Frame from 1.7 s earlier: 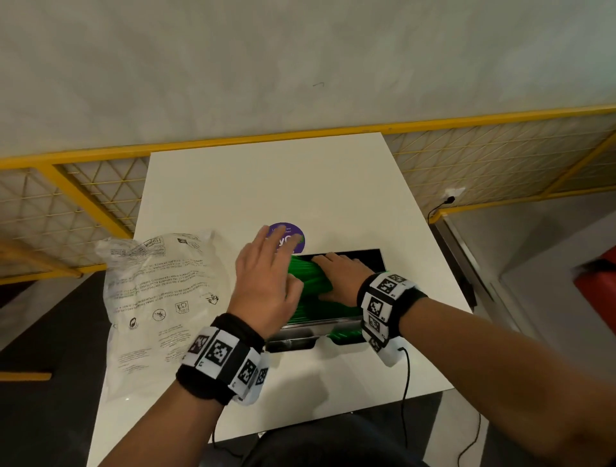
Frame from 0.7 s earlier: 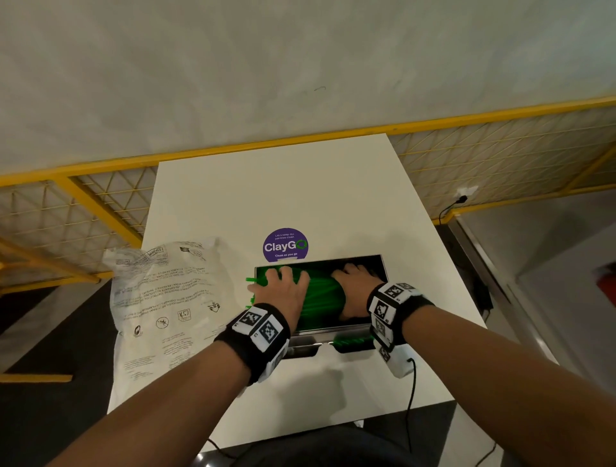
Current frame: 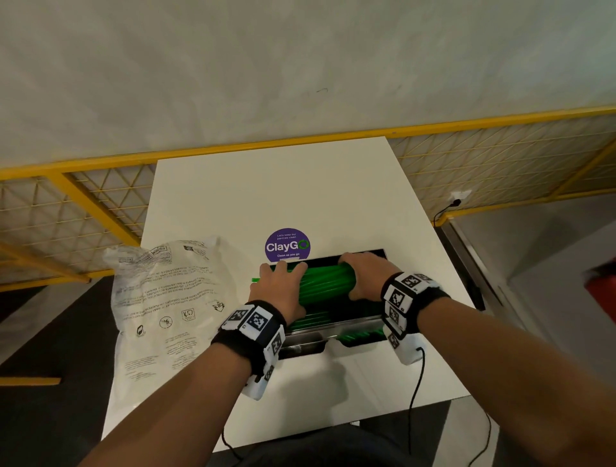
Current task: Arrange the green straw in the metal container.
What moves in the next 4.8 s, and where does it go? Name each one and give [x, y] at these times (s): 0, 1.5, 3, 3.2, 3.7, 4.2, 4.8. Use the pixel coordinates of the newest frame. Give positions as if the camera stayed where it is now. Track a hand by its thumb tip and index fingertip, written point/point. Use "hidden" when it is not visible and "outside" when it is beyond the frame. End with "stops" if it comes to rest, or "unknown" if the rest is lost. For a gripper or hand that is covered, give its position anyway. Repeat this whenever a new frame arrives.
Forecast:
left hand: [303, 312]/[303, 265] [300, 321]/[295, 256] [321, 318]/[327, 291] [301, 309]/[321, 289] [299, 320]/[306, 300] [336, 325]/[308, 289] [326, 333]/[310, 290]
right hand: [347, 299]/[340, 265] [352, 313]/[332, 262] [350, 309]/[333, 266] [342, 300]/[334, 267] [350, 302]/[348, 280] [332, 336]/[336, 297] [339, 337]/[339, 300]

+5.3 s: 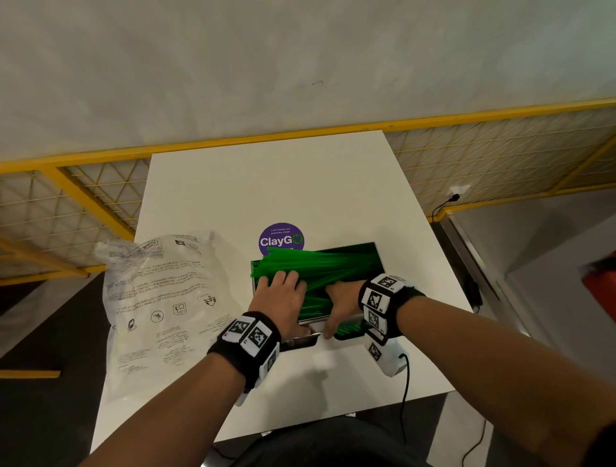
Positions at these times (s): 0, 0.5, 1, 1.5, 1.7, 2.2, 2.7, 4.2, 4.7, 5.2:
left hand: [314, 325]/[301, 284] [313, 325]/[304, 281] [319, 319]/[307, 274] [304, 298]/[304, 264] [295, 298]/[300, 260] [281, 302]/[299, 265] [282, 299]/[294, 268] [285, 300]/[294, 269] [284, 299]/[298, 266] [281, 296]/[296, 269]
right hand: [320, 339]/[320, 302] [322, 342]/[313, 307] [316, 329]/[306, 298] [322, 308]/[321, 291] [326, 302]/[323, 286] [331, 300]/[310, 282] [331, 298]/[314, 282] [361, 296]/[357, 288] [345, 293]/[343, 276] [347, 297]/[340, 282]

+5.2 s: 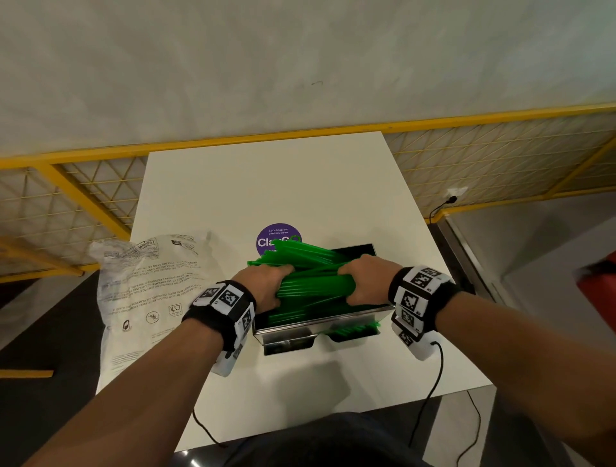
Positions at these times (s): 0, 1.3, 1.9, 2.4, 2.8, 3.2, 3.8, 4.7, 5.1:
bunch of green straws: [312, 280] [311, 282] [307, 279] [305, 272] [303, 272] [302, 271] [303, 269] [308, 287] [313, 288]
left hand: [278, 298]/[294, 271] [292, 302]/[291, 274] [282, 298]/[263, 261] [291, 295]/[272, 265] [286, 295]/[271, 265] [284, 295]/[271, 266] [281, 296]/[273, 276] [266, 285]/[259, 268] [295, 310]/[294, 265]
right hand: [344, 299]/[337, 284] [347, 305]/[339, 284] [303, 312]/[305, 293] [303, 316]/[296, 299] [294, 319]/[290, 308] [291, 316]/[294, 310] [293, 316]/[292, 300] [333, 295]/[333, 258] [333, 314]/[326, 259]

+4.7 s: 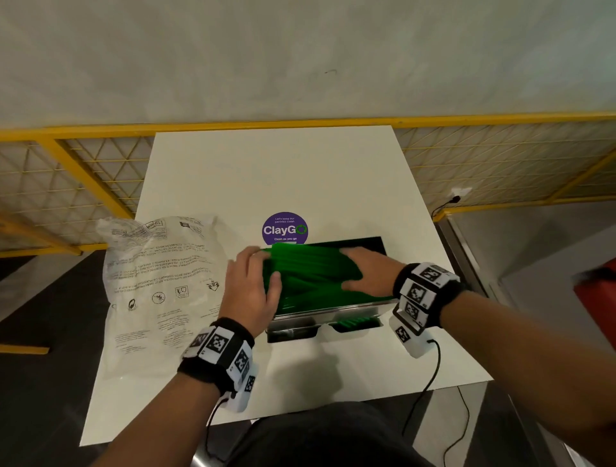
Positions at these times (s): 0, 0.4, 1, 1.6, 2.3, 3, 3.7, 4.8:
left hand: [276, 271]/[269, 254] [302, 297]/[303, 253] [290, 297]/[299, 245] [313, 285]/[311, 249] [244, 245]/[253, 231] [282, 289]/[295, 262] [284, 280]/[302, 251] [290, 292]/[307, 268]
right hand: [341, 285]/[341, 249] [339, 303]/[334, 249] [346, 295]/[339, 259] [340, 295]/[332, 247] [339, 290]/[335, 251] [324, 281]/[323, 255] [332, 281]/[333, 264] [328, 288]/[331, 276]

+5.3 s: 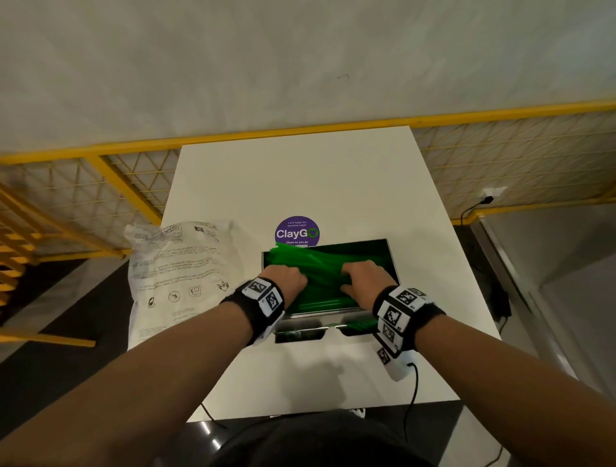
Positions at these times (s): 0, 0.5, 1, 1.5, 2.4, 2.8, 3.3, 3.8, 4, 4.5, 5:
bunch of green straws: [324, 275] [321, 276] [322, 275] [308, 280] [310, 276] [309, 278] [312, 278] [314, 280] [316, 280] [319, 281] [313, 280]
left hand: [291, 284]/[294, 282] [292, 290]/[297, 278] [265, 270]/[283, 259] [219, 266]/[226, 265] [216, 280]/[221, 274] [250, 281]/[254, 274] [272, 285]/[276, 242] [280, 293]/[281, 256] [279, 285]/[276, 271] [275, 293]/[273, 272] [286, 286]/[287, 257]
right hand: [342, 286]/[343, 275] [339, 283]/[344, 277] [341, 279]/[348, 285] [343, 277]/[347, 282] [368, 273]/[364, 259] [344, 295]/[326, 242] [356, 278]/[334, 254] [336, 296]/[330, 265] [335, 295]/[325, 262] [356, 289]/[344, 262] [331, 291]/[326, 265]

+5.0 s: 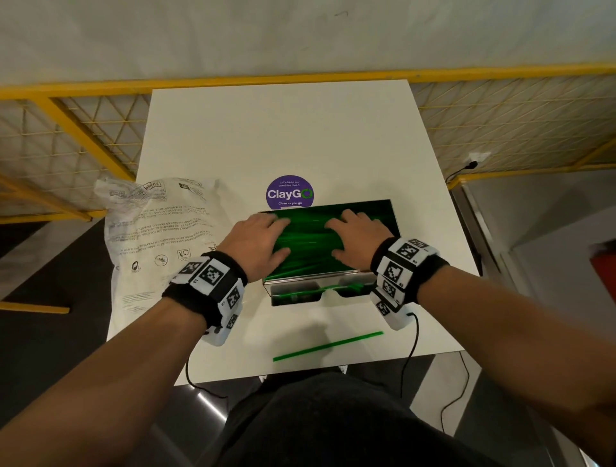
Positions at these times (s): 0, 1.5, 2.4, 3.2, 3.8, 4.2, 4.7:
bunch of green straws: [314, 242] [328, 242] [317, 240] [324, 240] stops
single green straw: [328, 346] [350, 305] hidden hidden hidden hidden hidden
left hand: [286, 248]/[286, 217] [290, 258]/[291, 252] [293, 234]/[294, 217] [297, 265]/[299, 223] [299, 272]/[301, 218] [298, 265]/[304, 210] [295, 264]/[300, 221]
right hand: [332, 252]/[326, 226] [346, 304]/[347, 305] [328, 246]/[327, 229] [348, 257]/[345, 220] [345, 269]/[334, 215] [354, 254]/[346, 215] [355, 266]/[343, 224]

